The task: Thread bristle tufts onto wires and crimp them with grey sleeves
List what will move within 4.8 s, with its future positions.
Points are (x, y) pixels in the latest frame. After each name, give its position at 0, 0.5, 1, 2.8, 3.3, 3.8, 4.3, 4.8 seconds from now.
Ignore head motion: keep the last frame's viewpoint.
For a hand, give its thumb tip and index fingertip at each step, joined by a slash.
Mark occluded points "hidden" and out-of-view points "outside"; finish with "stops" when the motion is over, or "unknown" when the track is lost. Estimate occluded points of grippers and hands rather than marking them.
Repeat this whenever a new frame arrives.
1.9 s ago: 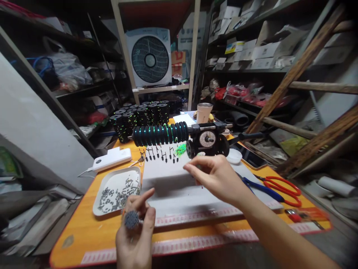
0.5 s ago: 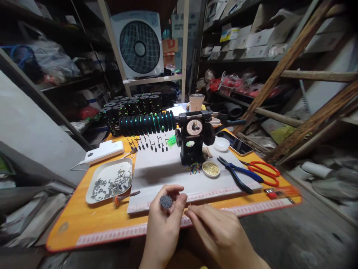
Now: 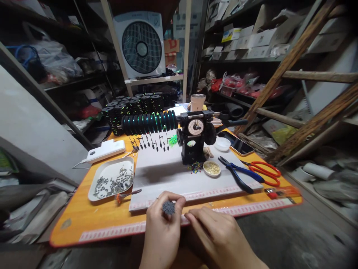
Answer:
grey tuft bundle: (168, 208) (128, 228) (126, 187) hidden hidden (114, 203) (111, 161) (114, 165)
pale green tuft bundle: hidden (160, 202) (154, 172) (161, 172) (162, 171) (162, 178) (161, 171) (166, 163)
left hand: (183, 197)/(184, 208) (153, 213)/(154, 227) (128, 191)/(136, 182) unknown
right hand: (193, 217)/(188, 225) (167, 221)/(150, 214) (154, 183)/(150, 190) (160, 182)/(154, 193) (155, 183)/(153, 192) (158, 188)/(156, 194) (159, 180)/(154, 189) (162, 175)/(158, 181)

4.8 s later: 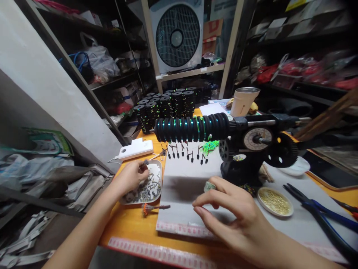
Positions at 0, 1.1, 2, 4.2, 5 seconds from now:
grey tuft bundle: (143, 167) (169, 202) (160, 219) hidden (190, 208)
pale green tuft bundle: (210, 188) (210, 190) (204, 189) (205, 198) (212, 183)
left hand: (151, 169)/(147, 172) (194, 208)/(183, 214) (188, 212)/(186, 212) unknown
right hand: (203, 204)/(198, 212) (202, 211)/(203, 218) (200, 209)/(198, 217) (206, 219)/(195, 220) (200, 201)/(196, 207)

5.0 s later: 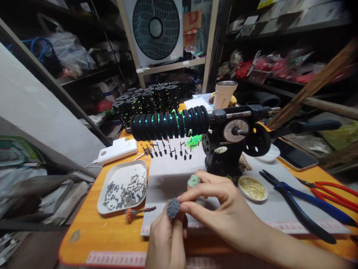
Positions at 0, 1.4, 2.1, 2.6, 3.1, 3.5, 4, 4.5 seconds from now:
grey tuft bundle: (173, 208) (150, 213) hidden hidden hidden (81, 257) (135, 225) (137, 254)
pale green tuft bundle: (194, 181) (191, 189) (190, 194) (190, 193) (190, 198) (187, 198) (191, 197) (191, 185)
orange tuft bundle: (131, 214) (131, 214) (131, 214) (131, 214) (131, 214) (131, 214) (147, 211) (168, 206)
left hand: (184, 205)/(189, 222) (162, 210)/(168, 226) unknown
right hand: (182, 201)/(178, 208) (185, 208)/(178, 215) (186, 213)/(177, 223) (184, 211)/(177, 223) (190, 221)/(184, 236) (188, 220)/(180, 231) (183, 216)/(174, 226) (185, 203)/(181, 211)

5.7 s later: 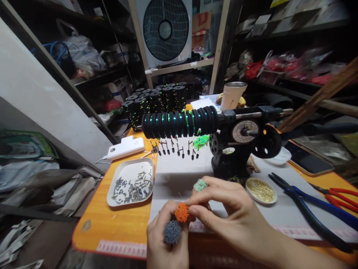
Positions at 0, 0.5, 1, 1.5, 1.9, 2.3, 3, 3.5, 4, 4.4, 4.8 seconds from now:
grey tuft bundle: (172, 232) (148, 232) (147, 236) (158, 231) (145, 245) (116, 227) (176, 199) (185, 203) (159, 209) (161, 213) (161, 212)
pale green tuft bundle: (200, 185) (200, 187) (197, 194) (200, 190) (197, 195) (200, 187) (202, 181) (203, 179) (199, 187) stops
orange tuft bundle: (182, 213) (157, 208) (155, 212) (164, 209) (152, 218) (129, 208) (141, 212) stops
left hand: (187, 208)/(192, 219) (170, 204)/(173, 227) (169, 207)/(170, 229) (176, 204)/(178, 227) (162, 209)/(165, 227) (134, 211)/(132, 212) (184, 200)/(193, 207) (191, 201)/(192, 204) (167, 206)/(171, 222) (170, 205)/(170, 218) (169, 204)/(168, 221)
right hand: (192, 204)/(188, 211) (192, 208)/(186, 215) (193, 213)/(183, 222) (192, 209)/(185, 217) (194, 215)/(190, 226) (199, 209)/(195, 217) (192, 198)/(185, 202) (197, 197)/(196, 208) (194, 203)/(188, 210) (194, 205)/(188, 214) (193, 205)/(188, 213)

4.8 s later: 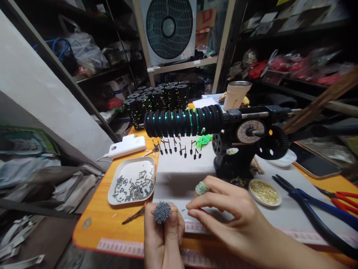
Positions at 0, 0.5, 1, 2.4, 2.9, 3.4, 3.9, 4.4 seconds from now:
grey tuft bundle: (162, 212) (162, 210) (166, 211) (180, 209) (173, 208) (164, 234) (176, 235) (157, 254)
pale green tuft bundle: (201, 188) (201, 189) (203, 186) (209, 182) (210, 184) (203, 192) (207, 189) (204, 195)
left hand: (170, 204)/(169, 221) (170, 200)/(168, 217) (175, 204)/(172, 215) (193, 207)/(193, 217) (182, 204)/(187, 217) (172, 220)/(176, 227) (180, 215)/(186, 228) (169, 231)/(175, 238)
right hand: (195, 205)/(190, 214) (196, 206)/(191, 214) (194, 203)/(189, 210) (197, 203)/(190, 211) (199, 203)/(194, 211) (196, 214)/(191, 225) (195, 211)/(190, 220) (201, 229)/(200, 236)

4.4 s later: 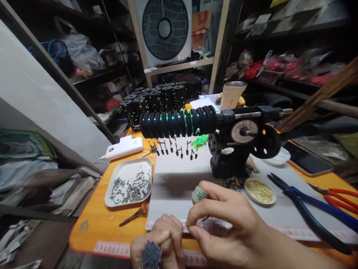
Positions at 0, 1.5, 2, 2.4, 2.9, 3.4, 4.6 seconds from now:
grey tuft bundle: (151, 255) hidden hidden hidden (141, 187) (130, 188) (159, 223)
pale green tuft bundle: (199, 195) (184, 245) (188, 224) (190, 212) (192, 200) (195, 197) (209, 203)
small dark sleeve: hidden hidden hidden hidden hidden (148, 194) (184, 230)
right hand: (196, 228)/(195, 235) outside unknown

